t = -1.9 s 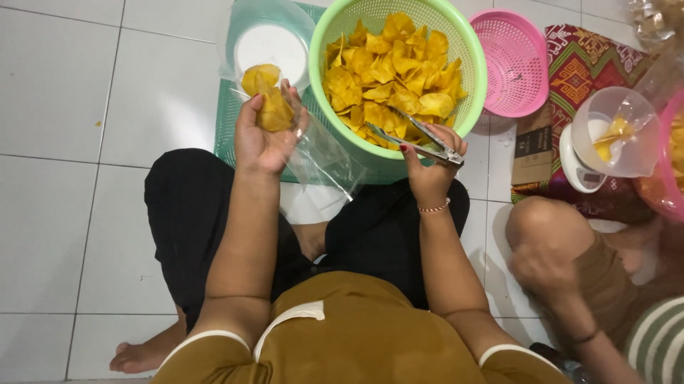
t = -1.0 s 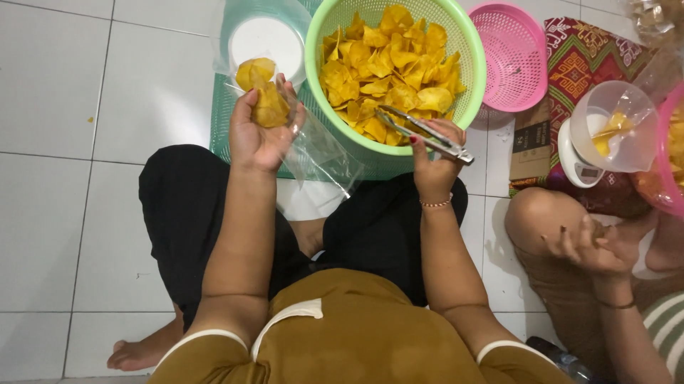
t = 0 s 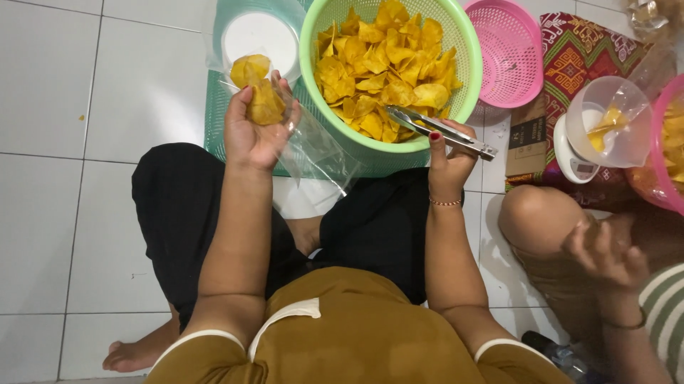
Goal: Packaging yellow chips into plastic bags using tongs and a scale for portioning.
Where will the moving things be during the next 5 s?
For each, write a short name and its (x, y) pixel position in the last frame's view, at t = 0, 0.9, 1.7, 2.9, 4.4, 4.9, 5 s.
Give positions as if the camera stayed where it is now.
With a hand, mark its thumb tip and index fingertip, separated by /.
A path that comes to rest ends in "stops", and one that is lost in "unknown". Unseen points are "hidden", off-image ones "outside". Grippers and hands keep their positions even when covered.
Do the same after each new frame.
metal tongs: (444, 131) (455, 131) (431, 139) (468, 184) (417, 159) stops
clear plastic bag of chips: (286, 123) (288, 122) (290, 120) (283, 108) (326, 113) stops
yellow chip: hidden hidden hidden (373, 162) (357, 116) hidden hidden
left hand: (250, 86)/(269, 77) (252, 89)/(275, 70) (252, 90)/(275, 70) (232, 84)/(248, 64) (313, 103)/(311, 79) (319, 108)/(313, 77) (322, 110)/(319, 88)
right hand: (430, 129)/(443, 123) (448, 132)/(461, 123) (411, 138)/(427, 130) (467, 193)/(479, 174) (407, 166)/(423, 152) (410, 164)/(425, 151) (402, 165)/(419, 150)

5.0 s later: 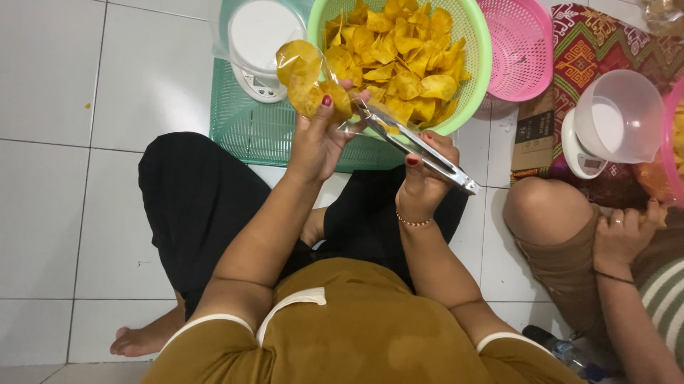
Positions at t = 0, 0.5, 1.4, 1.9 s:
metal tongs: (419, 147) (462, 163) (456, 162) (428, 171)
clear plastic bag of chips: (331, 105) (304, 91) (331, 89) (317, 96)
left hand: (328, 100)/(325, 78) (281, 81)/(294, 68) (281, 83)/(293, 75) (267, 75)/(299, 57)
right hand: (409, 156)/(426, 142) (446, 173)/(476, 144) (439, 169)/(456, 152) (408, 172)/(428, 161)

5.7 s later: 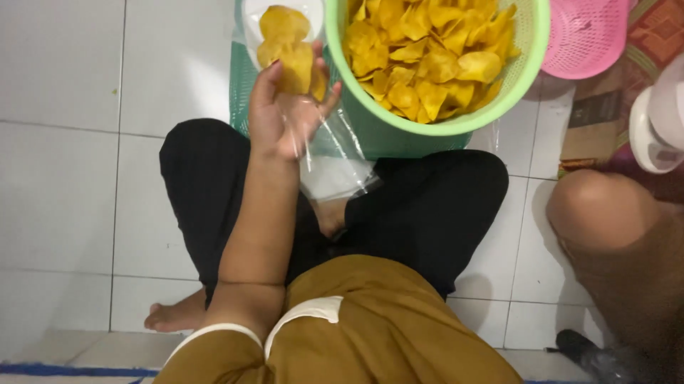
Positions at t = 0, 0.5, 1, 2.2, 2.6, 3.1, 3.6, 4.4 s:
metal tongs: hidden hidden hidden (506, 105) (547, 128) (515, 111) (480, 101) (451, 111)
clear plastic bag of chips: (306, 98) (316, 107) (313, 101) (301, 100) stops
left hand: (281, 65)/(301, 40) (290, 71)/(313, 52) (282, 66)/(309, 47) (269, 66)/(288, 40) (275, 68)/(295, 45) stops

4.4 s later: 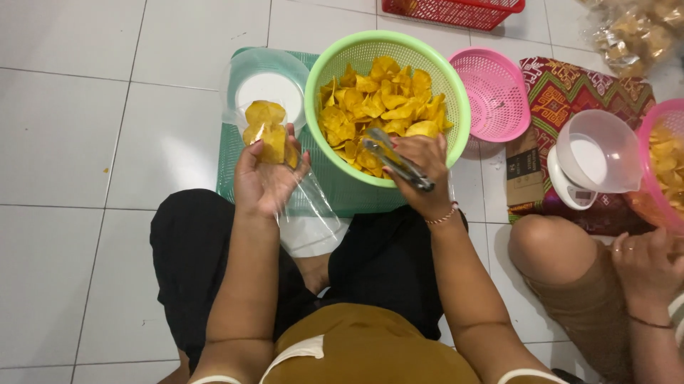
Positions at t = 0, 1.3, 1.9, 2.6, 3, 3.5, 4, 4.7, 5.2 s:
metal tongs: (399, 161) (402, 150) (412, 243) (393, 247) (445, 180) (417, 157) (478, 210) (359, 227) (359, 230)
clear plastic bag of chips: (283, 165) (284, 165) (291, 162) (278, 160) (278, 158) (290, 162) (285, 159) (302, 163) (292, 164)
yellow chip: hidden hidden (325, 200) (272, 171) (269, 170) (280, 174) (274, 168) hidden hidden
left hand: (259, 143)/(274, 126) (260, 142)/(273, 127) (258, 139)/(275, 130) (248, 139)/(268, 121) (246, 140)/(262, 124) (259, 142)/(276, 127) (250, 139)/(267, 128) (275, 143)/(294, 127) (268, 143)/(281, 128)
right hand: (380, 163)/(391, 152) (380, 157)/(387, 143) (389, 252)/(404, 241) (372, 260)/(392, 239) (416, 184)/(438, 168) (396, 159)/(413, 147) (442, 216)/(466, 196) (340, 231)/(348, 222) (343, 237)/(351, 223)

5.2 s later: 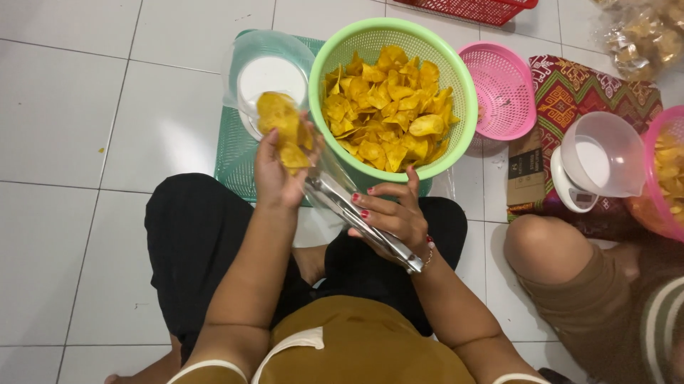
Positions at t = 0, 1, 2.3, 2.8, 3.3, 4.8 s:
metal tongs: (366, 223) (414, 141) (450, 146) (457, 159) (428, 168) (442, 170)
clear plastic bag of chips: (297, 151) (282, 150) (285, 153) (286, 152) (289, 155) (293, 156)
left hand: (274, 129)/(288, 114) (253, 128)/(268, 114) (257, 128)/(272, 114) (259, 127)/(274, 112) (264, 130)/(281, 114) (268, 130)/(284, 114)
right hand: (349, 228)/(359, 215) (392, 146)/(407, 133) (432, 141)/(447, 136) (435, 157)/(450, 147) (405, 167)/(422, 158) (418, 165)/(435, 160)

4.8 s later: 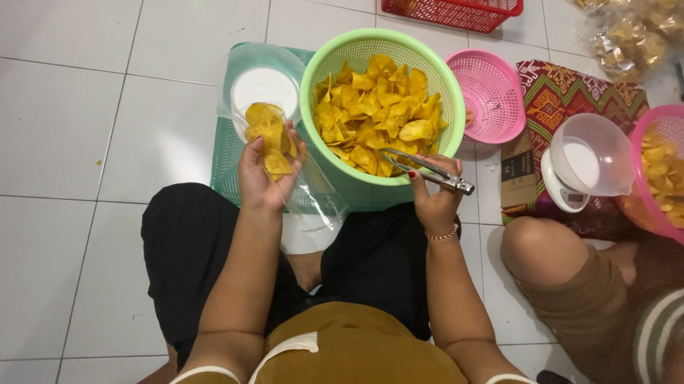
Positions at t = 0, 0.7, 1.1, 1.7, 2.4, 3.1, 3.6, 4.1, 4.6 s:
metal tongs: (432, 172) (435, 169) (426, 171) (453, 203) (353, 215) (351, 215) (343, 226) (354, 224) (354, 216)
clear plastic bag of chips: (286, 162) (287, 168) (285, 165) (274, 157) (299, 163) stops
yellow chip: hidden hidden hidden (353, 187) (308, 156) (308, 157) hidden hidden hidden
left hand: (262, 137)/(277, 121) (260, 141)/(278, 127) (258, 141)/(272, 128) (244, 139)/(253, 129) (274, 144)/(288, 133) (279, 147)/(292, 133) (284, 149)/(293, 133) (276, 145)/(289, 135) (287, 150)/(302, 133)
right hand: (408, 168)/(425, 163) (415, 170)/(432, 160) (408, 172)/(422, 163) (434, 206)/(448, 194) (346, 220)/(346, 222) (348, 223)/(342, 224) (335, 234)/(335, 231) (346, 232)/(348, 225) (344, 223)/(348, 217)

